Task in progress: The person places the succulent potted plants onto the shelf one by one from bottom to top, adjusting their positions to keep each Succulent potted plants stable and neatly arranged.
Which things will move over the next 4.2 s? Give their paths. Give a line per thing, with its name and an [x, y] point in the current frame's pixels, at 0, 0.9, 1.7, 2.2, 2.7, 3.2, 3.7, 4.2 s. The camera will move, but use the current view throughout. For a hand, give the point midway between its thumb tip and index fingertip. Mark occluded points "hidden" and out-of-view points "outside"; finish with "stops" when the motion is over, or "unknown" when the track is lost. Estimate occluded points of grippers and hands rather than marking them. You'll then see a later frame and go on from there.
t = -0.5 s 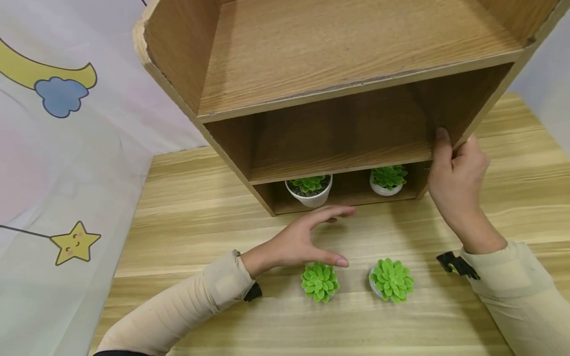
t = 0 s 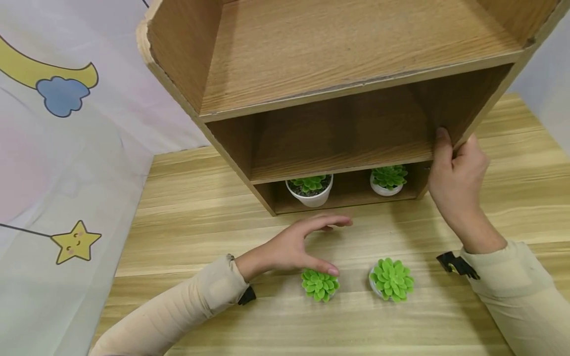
left hand: [339, 243] [328, 255] [320, 265] [313, 268] [313, 271] [316, 273] [317, 276] [319, 281]

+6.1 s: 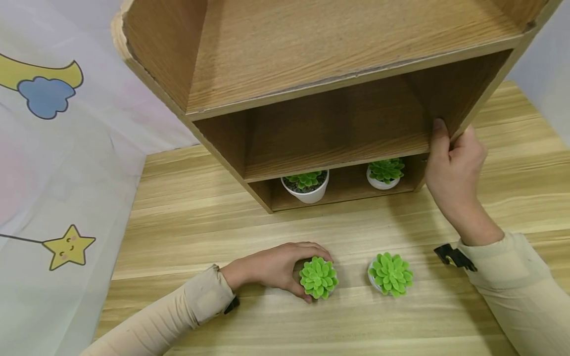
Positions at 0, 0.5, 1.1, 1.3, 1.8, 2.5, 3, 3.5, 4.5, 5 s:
green succulent in small white pot: [319, 278] [319, 278] [319, 278] [319, 278] [317, 273] [314, 265] [313, 261] [313, 258] [309, 248] [308, 245]
left hand: [317, 280] [317, 280] [317, 280] [316, 280] [315, 277] [312, 268] [311, 265] [310, 262] [307, 250] [305, 247]

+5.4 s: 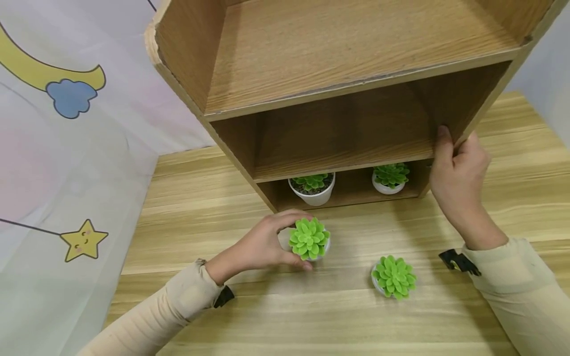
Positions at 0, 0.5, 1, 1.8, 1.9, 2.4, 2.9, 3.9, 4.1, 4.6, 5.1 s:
green succulent in small white pot: [310, 239] [307, 232] [306, 229] [305, 220] [305, 219] [304, 214] [305, 209] [303, 199] [304, 196] [304, 191] [302, 178]
left hand: [308, 243] [307, 236] [306, 233] [306, 224] [305, 224] [305, 220] [306, 216] [305, 208] [306, 205] [306, 200] [307, 187]

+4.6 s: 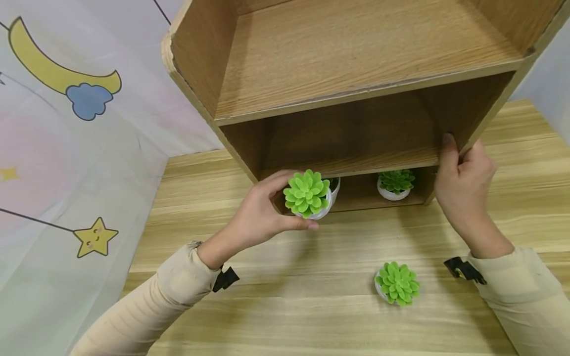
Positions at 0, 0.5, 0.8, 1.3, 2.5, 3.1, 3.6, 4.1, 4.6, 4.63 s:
green succulent in small white pot: [308, 195] [307, 182] [306, 173] [307, 163] [309, 151] [308, 150] [308, 146] stops
left hand: [311, 203] [311, 191] [308, 182] [308, 172] [307, 161] [306, 158] [304, 152] stops

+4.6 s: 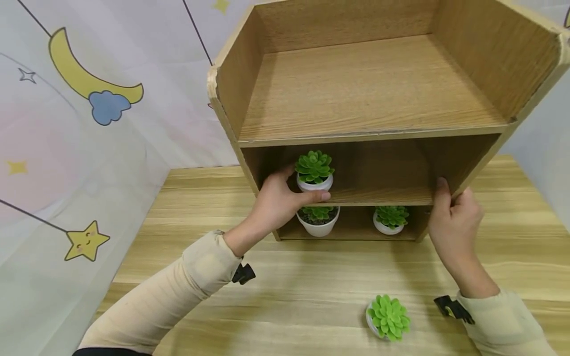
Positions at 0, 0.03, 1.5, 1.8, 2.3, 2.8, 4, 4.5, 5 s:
left hand: [310, 178] [310, 178] [304, 177] [299, 185] [294, 196] [293, 201] [327, 255] [336, 269] [343, 278]

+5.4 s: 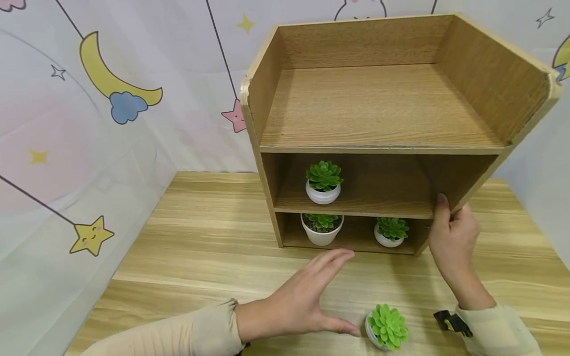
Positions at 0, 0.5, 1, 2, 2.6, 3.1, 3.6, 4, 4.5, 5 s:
left hand: [350, 287] [350, 290] [352, 295] [357, 304] [363, 302] [368, 308] [369, 310] [371, 313] [371, 314] [371, 319]

